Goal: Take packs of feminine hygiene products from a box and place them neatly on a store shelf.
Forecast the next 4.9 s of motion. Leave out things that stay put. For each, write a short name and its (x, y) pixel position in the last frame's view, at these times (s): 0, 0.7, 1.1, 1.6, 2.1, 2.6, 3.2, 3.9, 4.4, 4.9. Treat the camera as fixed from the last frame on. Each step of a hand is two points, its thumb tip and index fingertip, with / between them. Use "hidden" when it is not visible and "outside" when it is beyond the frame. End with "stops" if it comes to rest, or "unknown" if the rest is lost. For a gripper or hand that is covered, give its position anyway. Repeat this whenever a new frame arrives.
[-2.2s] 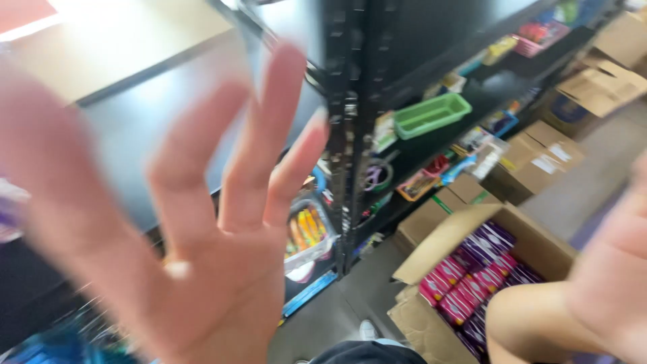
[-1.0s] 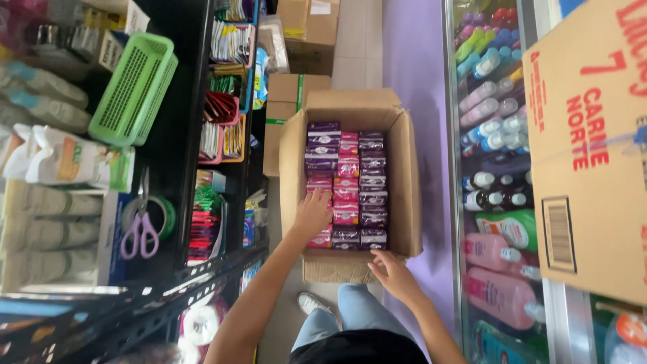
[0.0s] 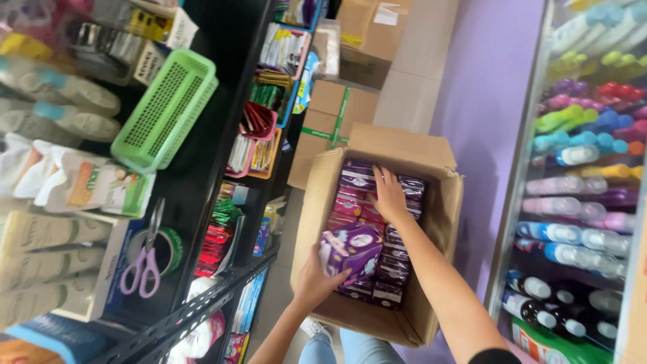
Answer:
large purple Sisters pad pack: (350, 250) (282, 282) outside outside hidden outside outside hidden hidden hidden
large purple Sisters pad pack: (361, 177) (390, 217) (366, 273) outside outside hidden hidden hidden hidden hidden
left hand: (348, 273)/(325, 242) (296, 302)/(269, 271) outside outside outside outside outside unknown
right hand: (371, 194)/(378, 168) (413, 220)/(408, 207) (422, 254)/(391, 232) outside/(292, 347) outside unknown

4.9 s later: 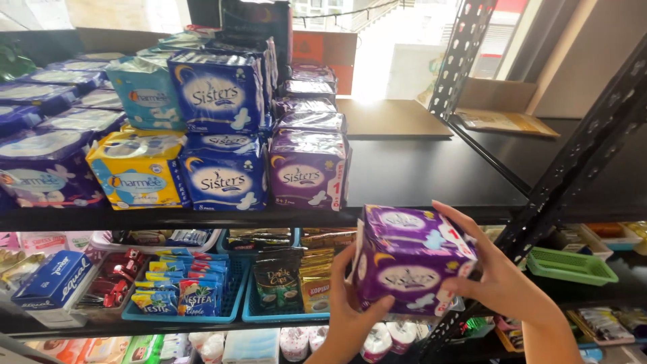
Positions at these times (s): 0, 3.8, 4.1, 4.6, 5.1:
right hand: (440, 288)/(436, 210) outside/(525, 363) outside outside outside

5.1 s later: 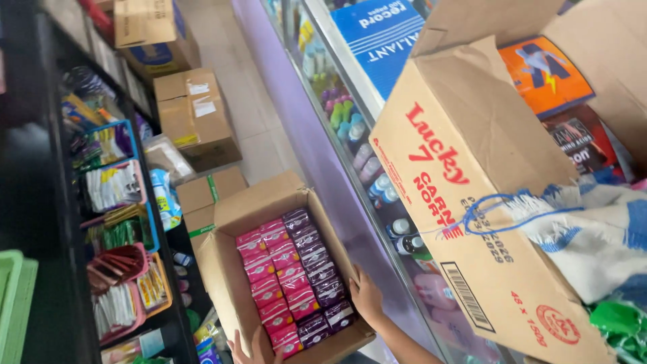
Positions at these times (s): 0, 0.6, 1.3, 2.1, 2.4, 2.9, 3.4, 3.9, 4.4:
open cardboard box of pads: (285, 275) (290, 285) (295, 272) (294, 271) (295, 268) (299, 273) (301, 274) (306, 278) (311, 282)
small dark purple Sisters pad pack: (341, 315) (340, 321) (344, 318) (347, 314) (340, 313) (339, 321) (276, 283) (272, 279) (272, 279)
small dark purple Sisters pad pack: (313, 329) (313, 329) (313, 329) (313, 329) (313, 329) (313, 329) (313, 329) (314, 340) (291, 308)
left hand: (280, 342)/(255, 325) (248, 313)/(243, 294) (249, 307)/(247, 289) (244, 314)/(242, 296) (243, 314)/(241, 296) (244, 318)/(239, 299) (252, 313)/(247, 297) (250, 313)/(248, 299) (256, 311)/(249, 294)
right hand: (351, 279)/(357, 264) (345, 322)/(347, 320) (347, 315)/(346, 317) (322, 321)/(320, 318) (345, 315)/(341, 306) (347, 320)/(344, 319) (311, 293)/(310, 283) (327, 342)/(318, 322) (307, 303)/(308, 300)

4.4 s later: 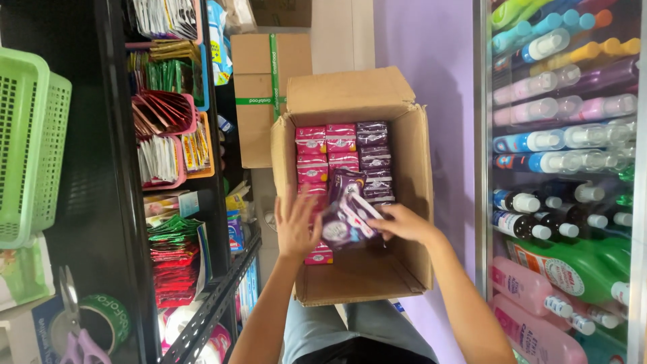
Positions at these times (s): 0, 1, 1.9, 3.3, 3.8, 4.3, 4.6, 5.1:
small dark purple Sisters pad pack: (347, 185) (383, 190) (500, 250) hidden hidden hidden (314, 340) (381, 355)
small dark purple Sisters pad pack: (347, 221) (332, 207) (328, 227) outside outside outside outside (276, 353)
left hand: (312, 215)/(310, 195) (335, 218)/(307, 196) (301, 251)/(239, 165) outside outside outside outside outside/(237, 330)
right hand: (368, 224)/(365, 218) (375, 200)/(385, 188) (464, 255)/(515, 168) unknown

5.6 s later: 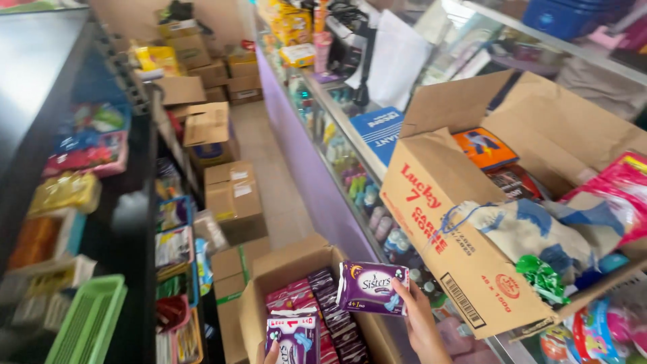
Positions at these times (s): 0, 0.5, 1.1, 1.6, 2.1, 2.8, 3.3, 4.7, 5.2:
small dark purple Sisters pad pack: (373, 289) (386, 296) (386, 296) (387, 303) (337, 305) (362, 338) outside outside outside
small dark purple Sisters pad pack: (292, 339) (298, 300) (291, 290) (286, 290) (314, 325) (254, 307) (261, 334) (346, 363) (336, 359)
left hand: (273, 338)/(274, 330) (293, 311)/(290, 297) (288, 297)/(289, 288) (282, 300)/(284, 292) (307, 325)/(297, 296) (253, 333)/(244, 333) outside outside/(289, 361) outside
right hand: (396, 284)/(390, 276) (411, 296)/(411, 290) (410, 297)/(409, 291) (417, 299)/(407, 296) (376, 294)/(346, 293) (368, 348)/(382, 324) outside/(330, 359) outside/(357, 357) outside/(323, 341)

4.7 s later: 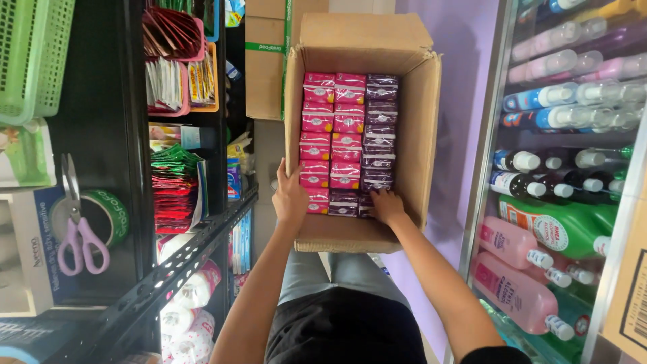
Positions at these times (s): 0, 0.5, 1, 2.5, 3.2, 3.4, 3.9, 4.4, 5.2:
open cardboard box of pads: (359, 140) (356, 131) (353, 129) (357, 144) (342, 144) stops
small dark purple Sisters pad pack: (344, 203) (344, 203) (344, 203) (344, 203) (344, 203) (344, 203) hidden hidden (322, 207)
small dark purple Sisters pad pack: (372, 205) (366, 200) (366, 200) (366, 200) (386, 224) (381, 225) (373, 218) (371, 216) (353, 197)
left hand: (297, 189)/(301, 168) (297, 193)/(302, 177) (296, 194)/(303, 179) (298, 201)/(304, 183) (325, 196)/(325, 188) (329, 209)/(331, 203) (342, 210)/(347, 203) (341, 206)/(341, 201) (309, 171)/(306, 168)
right hand: (370, 214)/(372, 193) (342, 189)/(344, 164) (346, 164)/(345, 143) (349, 142)/(349, 130) (383, 212)/(386, 207) (372, 225)/(377, 220) (367, 223)/(370, 222) (367, 225)/(371, 225) (348, 226)/(365, 192)

